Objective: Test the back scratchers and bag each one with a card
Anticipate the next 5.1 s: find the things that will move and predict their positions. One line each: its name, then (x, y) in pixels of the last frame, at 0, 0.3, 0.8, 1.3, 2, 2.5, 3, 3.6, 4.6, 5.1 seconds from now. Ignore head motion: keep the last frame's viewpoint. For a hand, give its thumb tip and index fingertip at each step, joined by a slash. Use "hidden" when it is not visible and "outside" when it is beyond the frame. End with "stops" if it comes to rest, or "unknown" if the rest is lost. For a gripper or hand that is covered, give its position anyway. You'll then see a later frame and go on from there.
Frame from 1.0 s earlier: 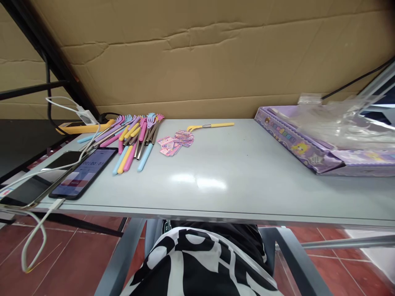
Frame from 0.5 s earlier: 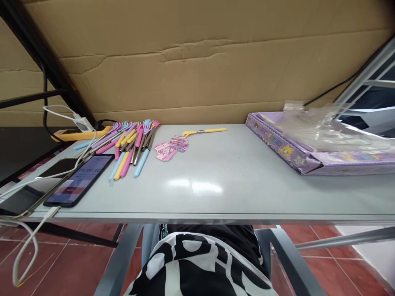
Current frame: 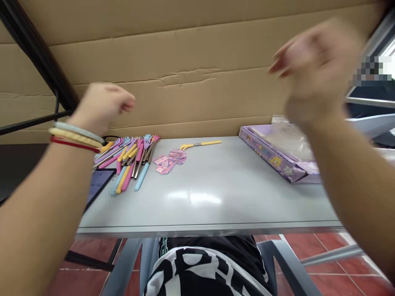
yellow telescopic back scratcher: (196, 145) (196, 145) (196, 145) (196, 145) (196, 145) (196, 145) (196, 145) (202, 132) (238, 132) (246, 136)
yellow handle grip: (211, 143) (211, 143) (211, 143) (211, 143) (211, 143) (211, 143) (208, 142) hidden (206, 157) (167, 133)
pile of pink cards: (170, 160) (170, 160) (180, 155) (187, 158) (185, 160) (195, 157) (202, 160) (199, 168) stops
left hand: (139, 106)/(138, 109) (164, 143)/(164, 143) (186, 158)/(182, 151) (194, 166)/(192, 155) (185, 175)/(172, 164) (202, 167)/(192, 154) (206, 172)/(202, 159) (198, 153)/(192, 149) (221, 160)/(202, 170) (165, 138)/(168, 140)
right hand: (264, 76)/(250, 83) (216, 141)/(216, 139) (216, 152)/(217, 142) (218, 152)/(218, 140) (209, 157)/(208, 144) (212, 154)/(211, 143) (212, 150)/(211, 139) (205, 137)/(205, 140) (239, 106)/(258, 119) (254, 115)/(256, 119)

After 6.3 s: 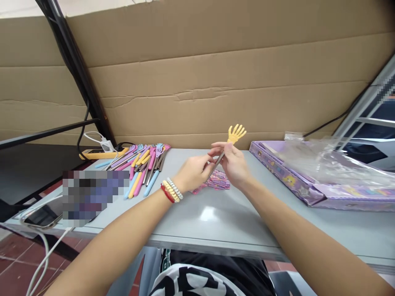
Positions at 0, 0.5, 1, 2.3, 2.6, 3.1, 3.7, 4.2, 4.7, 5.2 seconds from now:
yellow telescopic back scratcher: (226, 148) (207, 140) hidden hidden hidden hidden (149, 140) (207, 150) (210, 155) (214, 156)
left hand: (216, 163)/(215, 165) (198, 154)/(199, 156) (151, 153)/(146, 155) (182, 174)/(182, 177) (180, 173)/(179, 175) (148, 152)/(143, 155) (148, 149)/(141, 150) (192, 159)/(191, 158) (191, 162)/(193, 160) (206, 162)/(205, 165)
right hand: (227, 141)/(213, 147) (228, 141)/(212, 144) (232, 146)/(228, 153) (226, 166)/(232, 169) (226, 167)/(231, 170) (226, 167)/(231, 170) (227, 162)/(229, 165) (226, 144)/(227, 146) (221, 153)/(227, 150) (213, 155)/(211, 156)

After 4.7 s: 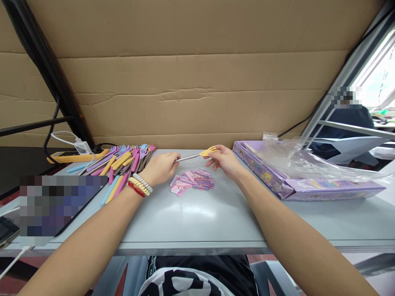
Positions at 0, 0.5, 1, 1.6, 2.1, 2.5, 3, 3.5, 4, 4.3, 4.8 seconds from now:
yellow telescopic back scratcher: (195, 155) (198, 157) (206, 146) (224, 142) (216, 141) (209, 146) (195, 157) (190, 156) (201, 144) (202, 139) (201, 144)
left hand: (177, 163)/(179, 161) (191, 163)/(190, 166) (177, 156)/(166, 162) (132, 150)/(129, 152) (123, 144)/(116, 149) (174, 157)/(166, 162) (185, 164)/(179, 171) (176, 162)/(171, 167) (175, 151)/(164, 159) (154, 143)/(145, 155) (164, 142)/(157, 155)
right hand: (205, 153)/(211, 150) (196, 156)/(196, 157) (224, 131)/(218, 142) (305, 130)/(297, 137) unknown

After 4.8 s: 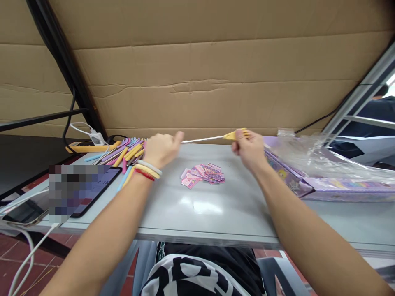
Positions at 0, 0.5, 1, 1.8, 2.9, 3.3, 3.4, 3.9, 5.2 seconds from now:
yellow telescopic back scratcher: (213, 137) (242, 136) (236, 139) (233, 141) (240, 140) (244, 137) (240, 138) (244, 148) (234, 158)
yellow handle grip: hidden hidden hidden hidden (192, 147) (196, 143) (204, 148) (215, 161) (220, 166)
left hand: (175, 134)/(168, 148) (157, 136)/(155, 138) (142, 154)/(134, 153) (142, 139)/(135, 145) (180, 144)/(176, 151) (186, 145)/(176, 154) (196, 153)/(184, 163) (212, 166)/(199, 179) (220, 167)/(217, 183)
right hand: (243, 124)/(242, 138) (234, 127)/(225, 137) (231, 129)/(221, 142) (228, 131)/(218, 144) (248, 124)/(239, 135) (247, 125)/(237, 136) (238, 128)/(228, 140) (277, 121)/(269, 131) (258, 135)/(254, 144)

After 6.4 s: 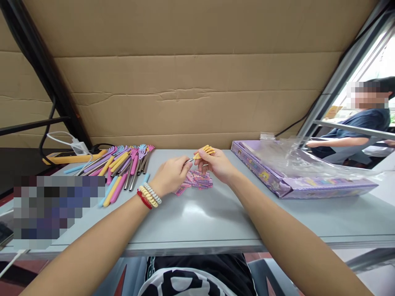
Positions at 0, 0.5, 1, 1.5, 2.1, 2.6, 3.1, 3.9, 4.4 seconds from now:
yellow telescopic back scratcher: (196, 157) (202, 145) (209, 136) (211, 137) (194, 155) (206, 135) (207, 138) (190, 154) (198, 143)
yellow handle grip: hidden hidden hidden (116, 144) hidden hidden hidden (145, 166) hidden
left hand: (190, 162)/(189, 168) (175, 154)/(169, 162) (139, 146)/(138, 151) (127, 143)/(120, 148) (188, 157)/(181, 161) (124, 140)/(127, 140) (128, 146)/(128, 146) (185, 157)/(182, 159) (169, 148)/(169, 148)
right hand: (198, 150)/(195, 155) (220, 136)/(218, 142) (269, 126)/(273, 131) (296, 127)/(292, 130) (197, 147)/(199, 157) (295, 128)/(293, 135) (286, 126)/(286, 126) (195, 165)/(197, 151) (226, 133)/(224, 141)

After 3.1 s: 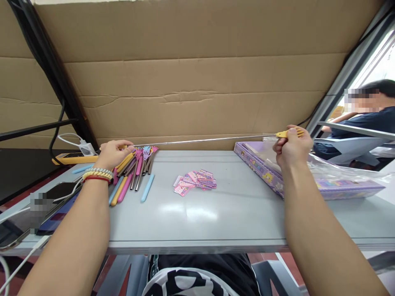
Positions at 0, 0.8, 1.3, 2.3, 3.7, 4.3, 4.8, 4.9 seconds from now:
yellow telescopic back scratcher: (211, 139) (194, 155) (202, 144) (204, 138) (231, 148) (228, 149) (226, 145) (223, 145)
yellow handle grip: hidden (151, 166) hidden hidden (208, 156) (209, 159) (214, 161) (223, 166)
left hand: (134, 147)/(133, 147) (190, 158)/(187, 160) (174, 149)/(174, 149) (142, 143)/(143, 143) (184, 169)/(179, 166) (180, 172)/(177, 175) (187, 173)/(184, 173) (187, 174)/(184, 176)
right hand: (291, 128)/(291, 127) (200, 165)/(201, 152) (230, 134)/(228, 143) (276, 124)/(264, 132) (210, 148)/(205, 156) (206, 152)/(207, 159) (211, 149)/(217, 160) (214, 148)/(225, 159)

